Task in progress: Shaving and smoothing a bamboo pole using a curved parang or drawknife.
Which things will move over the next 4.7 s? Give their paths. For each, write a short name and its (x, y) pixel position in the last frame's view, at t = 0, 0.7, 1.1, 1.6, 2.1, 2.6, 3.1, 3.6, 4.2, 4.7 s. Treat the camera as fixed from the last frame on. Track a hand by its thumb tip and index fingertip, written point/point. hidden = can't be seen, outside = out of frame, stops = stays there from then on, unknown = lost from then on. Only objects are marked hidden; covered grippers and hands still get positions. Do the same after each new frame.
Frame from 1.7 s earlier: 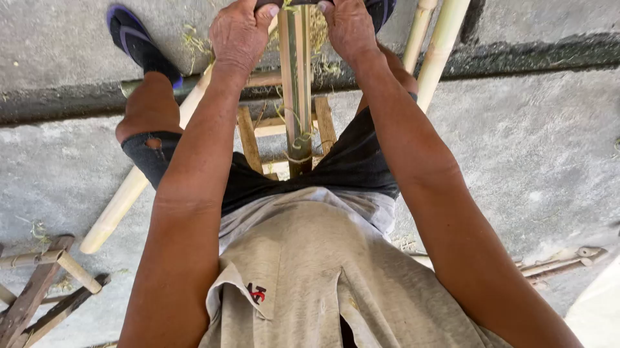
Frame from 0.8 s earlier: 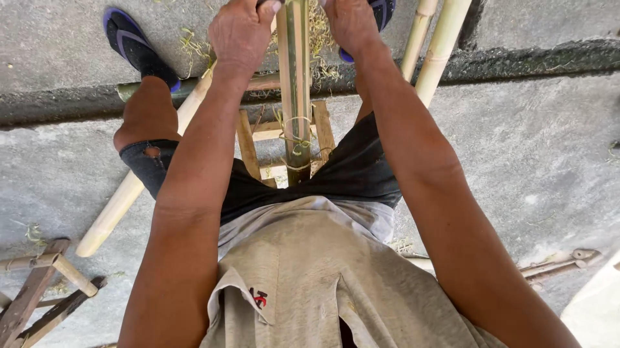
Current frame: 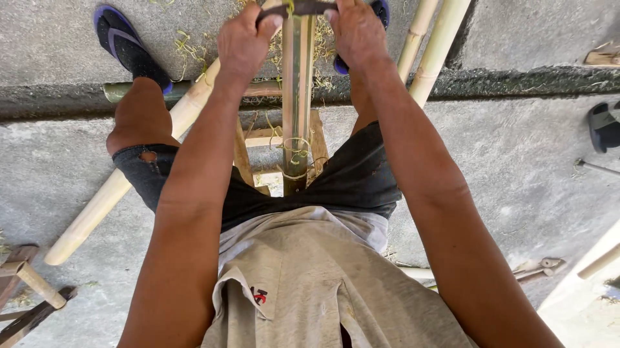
curved dark-bladed parang knife: (298, 8) (300, 13) (300, 60) (297, 126) outside (301, 20) (300, 26) (296, 4) (298, 5) (298, 79)
left hand: (280, 17)/(268, 23) (283, 24)/(270, 26) (283, 67)/(272, 75) (284, 134)/(272, 137) (280, 6)/(265, 15) (282, 28)/(268, 35) (278, 33)/(267, 40) (277, 20)/(264, 29) (280, 17)/(264, 10) (283, 85)/(271, 91)
right hand: (329, 12)/(339, 7) (330, 18)/(344, 15) (328, 65)/(338, 68) (323, 130)/(333, 131) outside/(341, 0) (329, 26)/(340, 20) (327, 26)/(338, 32) (325, 12)/(335, 13) (327, 8)/outside (323, 82)/(334, 83)

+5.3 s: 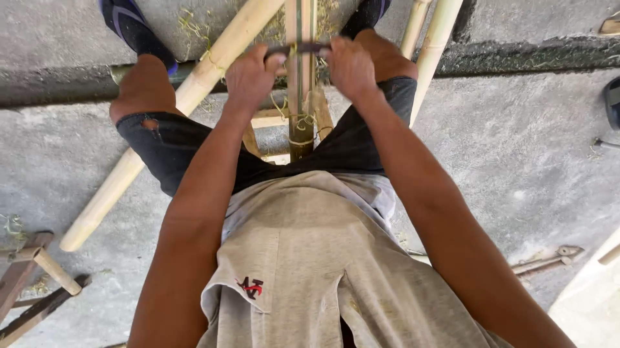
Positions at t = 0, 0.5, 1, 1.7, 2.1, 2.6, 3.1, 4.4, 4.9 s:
curved dark-bladed parang knife: (297, 48) outside (295, 64) (297, 82) (274, 120) (220, 120) (207, 116) outside outside
left hand: (282, 53)/(269, 66) outside/(266, 1) (281, 70)/(269, 80) (297, 119)/(296, 120) (270, 151)/(269, 152) (222, 149)/(223, 151) (213, 143)/(215, 145) outside outside
right hand: (323, 51)/(335, 54) outside (320, 66)/(331, 68) (300, 101)/(310, 78) (325, 78)/(326, 83) (301, 130)/(319, 120) (287, 123)/(291, 128) outside outside

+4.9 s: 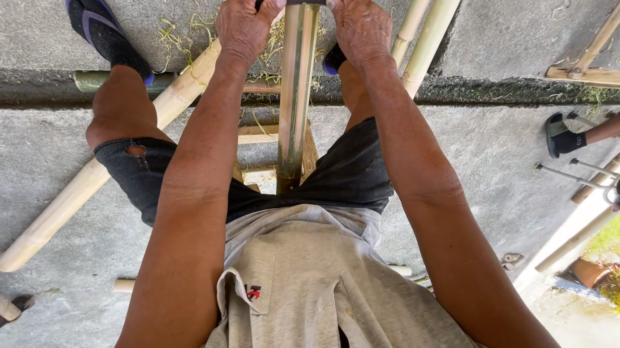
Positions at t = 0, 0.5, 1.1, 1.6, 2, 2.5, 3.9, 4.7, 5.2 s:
curved dark-bladed parang knife: (298, 2) (293, 50) (284, 114) (280, 132) (297, 12) (288, 74) hidden (283, 120) (280, 134)
left hand: (279, 1)/outside (281, 56)/(267, 62) (273, 116)/(259, 124) (271, 139)/(259, 141) (282, 16)/(264, 28) (276, 79)/(259, 85) (277, 15)/(269, 15) (273, 123)/(261, 127) (270, 138)/(259, 142)
right hand: (332, 0)/(343, 4) (326, 55)/(339, 61) (313, 117)/(325, 123) (304, 137)/(316, 138) (326, 18)/(340, 23) (315, 79)/(327, 77) (333, 18)/(334, 17) (308, 125)/(322, 128) (306, 140)/(320, 143)

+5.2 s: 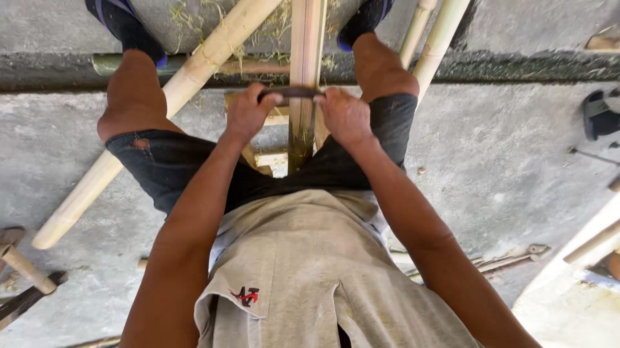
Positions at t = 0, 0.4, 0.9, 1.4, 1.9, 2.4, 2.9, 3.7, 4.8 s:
curved dark-bladed parang knife: (291, 92) (291, 89) (291, 86) outside (296, 27) (295, 56) (289, 110) hidden (296, 43)
right hand: (317, 98)/(332, 102) outside (319, 85)/(334, 90) outside/(344, 9) outside (322, 60)/(341, 67) (316, 113)/(330, 116) (326, 12)/(341, 22) (325, 48)/(340, 51)

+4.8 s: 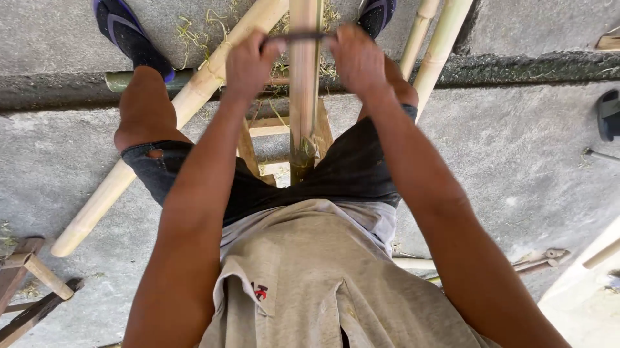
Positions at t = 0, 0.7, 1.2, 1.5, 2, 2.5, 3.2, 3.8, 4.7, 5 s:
curved dark-bladed parang knife: (298, 36) (295, 124) (296, 86) (297, 59) (300, 123) (291, 127) (292, 99) (242, 70) (238, 67) (239, 62)
left hand: (283, 43)/(270, 52) (284, 124)/(272, 127) outside (286, 61)/(278, 71) (289, 126)/(280, 124) (280, 124)/(272, 123) (273, 118)/(267, 123) (240, 91)/(243, 101) stops
right hand: (328, 39)/(343, 41) (320, 123)/(335, 126) unknown

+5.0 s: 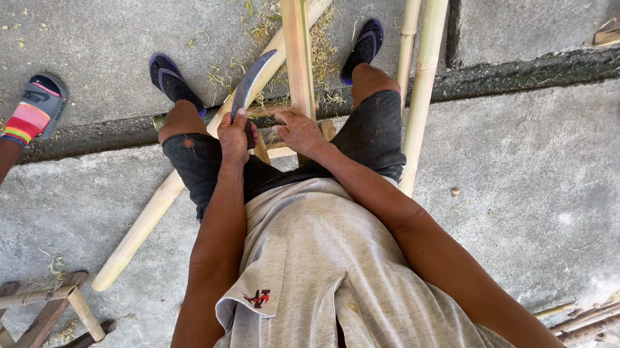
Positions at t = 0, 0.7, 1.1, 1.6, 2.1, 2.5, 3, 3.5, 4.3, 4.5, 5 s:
curved dark-bladed parang knife: (241, 91) (267, 82) (286, 17) (284, 11) (286, 5) (285, 5) (288, 17) outside (282, 10) (284, 15) outside
left hand: (242, 109)/(245, 118) (259, 77)/(259, 77) (266, 21)/(261, 0) outside outside outside outside outside outside outside outside
right hand: (274, 128)/(278, 115) (312, 35)/(300, 56) (325, 7)/(318, 18) (323, 4)/(319, 13) (327, 0)/(323, 6) (327, 4)/(323, 5) (327, 4)/(327, 7) (326, 12)/(321, 18) (324, 7)/(322, 12) (324, 5)/(323, 9) (320, 13)/(315, 18)

